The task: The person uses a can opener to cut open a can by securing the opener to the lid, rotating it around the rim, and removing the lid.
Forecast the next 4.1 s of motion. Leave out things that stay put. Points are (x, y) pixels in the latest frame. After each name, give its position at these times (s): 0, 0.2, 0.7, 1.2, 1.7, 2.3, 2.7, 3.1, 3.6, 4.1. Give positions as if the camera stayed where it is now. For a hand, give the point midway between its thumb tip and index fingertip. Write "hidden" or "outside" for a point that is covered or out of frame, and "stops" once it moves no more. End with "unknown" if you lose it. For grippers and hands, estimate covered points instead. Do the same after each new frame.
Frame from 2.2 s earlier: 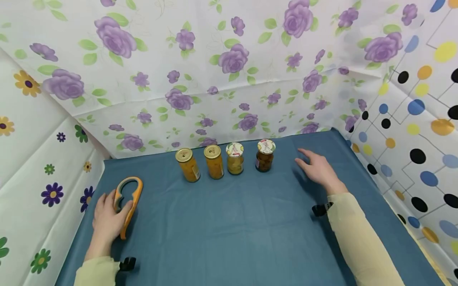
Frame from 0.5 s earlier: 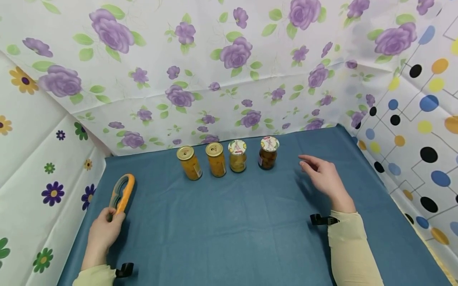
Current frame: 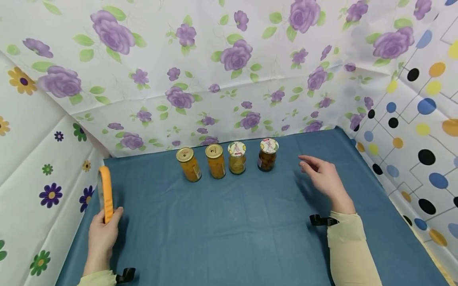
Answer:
orange jar opener: (106, 196) (104, 192) (133, 189) (165, 185) (198, 173) (201, 180) (201, 180) (206, 182) (209, 182) (203, 179)
glass jar of dark brown food: (267, 160) (267, 160) (267, 160) (267, 160) (268, 157) (268, 156) (270, 157) (273, 156) (255, 169) (254, 171)
white patterned jar lid: (269, 145) (269, 145) (269, 145) (269, 145) (269, 146) (269, 146) (272, 147) (275, 146) (256, 159) (256, 161)
left hand: (120, 208) (124, 207) (144, 205) (156, 203) (185, 191) stops
right hand: (295, 159) (291, 159) (280, 156) (268, 155) (261, 154) (260, 152) (262, 153) (264, 153) (244, 165) (243, 166)

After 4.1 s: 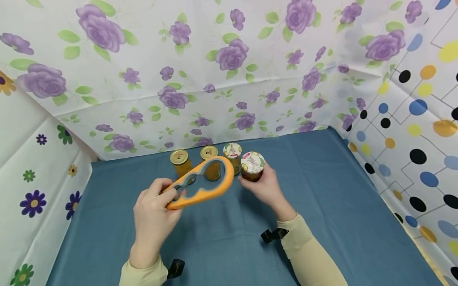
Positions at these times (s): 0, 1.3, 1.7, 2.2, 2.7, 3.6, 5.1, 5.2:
orange jar opener: (200, 183) (219, 197) (222, 190) (223, 192) (223, 194) (226, 187) stops
glass jar of dark brown food: (251, 172) (219, 202) (220, 198) hidden hidden hidden hidden hidden
white patterned jar lid: (253, 162) (213, 198) (217, 192) (218, 195) (217, 198) (221, 190) stops
left hand: (182, 196) (197, 208) (202, 207) (204, 213) (207, 221) (205, 210) (201, 192) (200, 193)
right hand: (240, 168) (209, 201) (209, 198) (212, 200) (208, 201) (210, 193) stops

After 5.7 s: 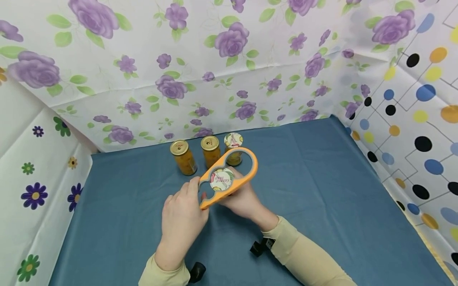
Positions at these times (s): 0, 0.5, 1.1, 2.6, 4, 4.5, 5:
orange jar opener: (226, 177) (226, 177) (226, 176) (219, 174) (214, 171) stops
glass jar of dark brown food: hidden hidden hidden (230, 185) (243, 163) (277, 162) (294, 165)
white patterned jar lid: (222, 180) (222, 179) (222, 178) (215, 176) (210, 173) stops
right hand: (211, 183) (212, 182) (213, 180) (212, 182) (232, 161) (267, 159) (284, 162)

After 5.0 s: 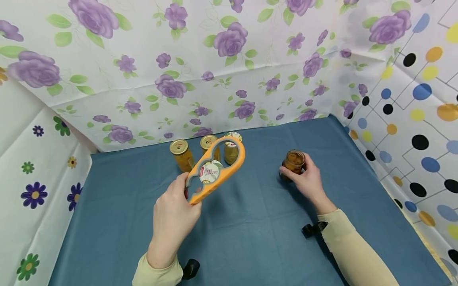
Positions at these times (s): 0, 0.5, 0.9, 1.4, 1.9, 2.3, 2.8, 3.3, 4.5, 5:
orange jar opener: (214, 170) (214, 170) (213, 171) (213, 171) (211, 170) (214, 171) (220, 174) (222, 176) (229, 181) (230, 184)
glass jar of dark brown food: (293, 164) (292, 161) (279, 150) (275, 146) stops
white patterned jar lid: (210, 172) (210, 173) (209, 173) (209, 173) (207, 173) (210, 174) (215, 177) (217, 178) (223, 183) (223, 186)
left hand: (194, 182) (194, 183) (192, 183) (192, 183) (190, 184) (192, 183) (196, 184) (197, 186) (200, 190) (199, 189)
right hand: (283, 161) (283, 158) (272, 146) (268, 142) (283, 148) (223, 167) (220, 173) (219, 175) (220, 178) (222, 179)

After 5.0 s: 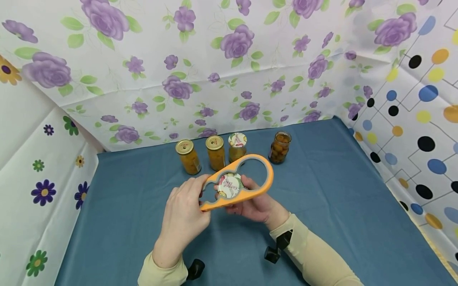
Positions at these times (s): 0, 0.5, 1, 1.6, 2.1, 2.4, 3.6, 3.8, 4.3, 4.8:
orange jar opener: (236, 184) (238, 187) (235, 187) (228, 183) (222, 178) (223, 178) (224, 179) (223, 178) (217, 177) (216, 176)
white patterned jar lid: (229, 186) (230, 189) (229, 189) (240, 172) (279, 170) (285, 170) stops
left hand: (205, 188) (206, 191) (202, 191) (196, 188) (189, 185) (190, 184) (190, 184) (190, 184) (183, 182) (182, 182)
right hand: (228, 179) (230, 182) (229, 182) (234, 172) (270, 169) (278, 169) (280, 170) (279, 170) (282, 164) (250, 152)

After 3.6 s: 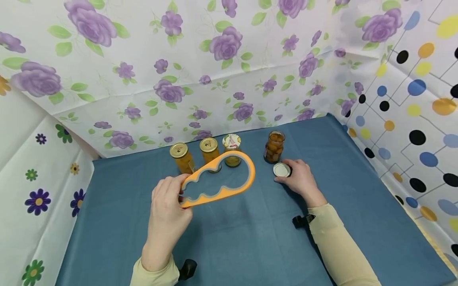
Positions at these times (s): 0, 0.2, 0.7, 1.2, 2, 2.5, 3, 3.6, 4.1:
yellow-green jar with patterned lid: (232, 150) (232, 150) (232, 150) (232, 150) (232, 150) (230, 150) (231, 150) (236, 154) (216, 181)
left hand: (184, 186) (183, 186) (177, 185) (175, 185) (174, 185) (176, 185) (175, 185) (176, 183) (179, 182)
right hand: (275, 169) (275, 170) (277, 164) (244, 153) (225, 152) (223, 151) (223, 151) (226, 157) (208, 186)

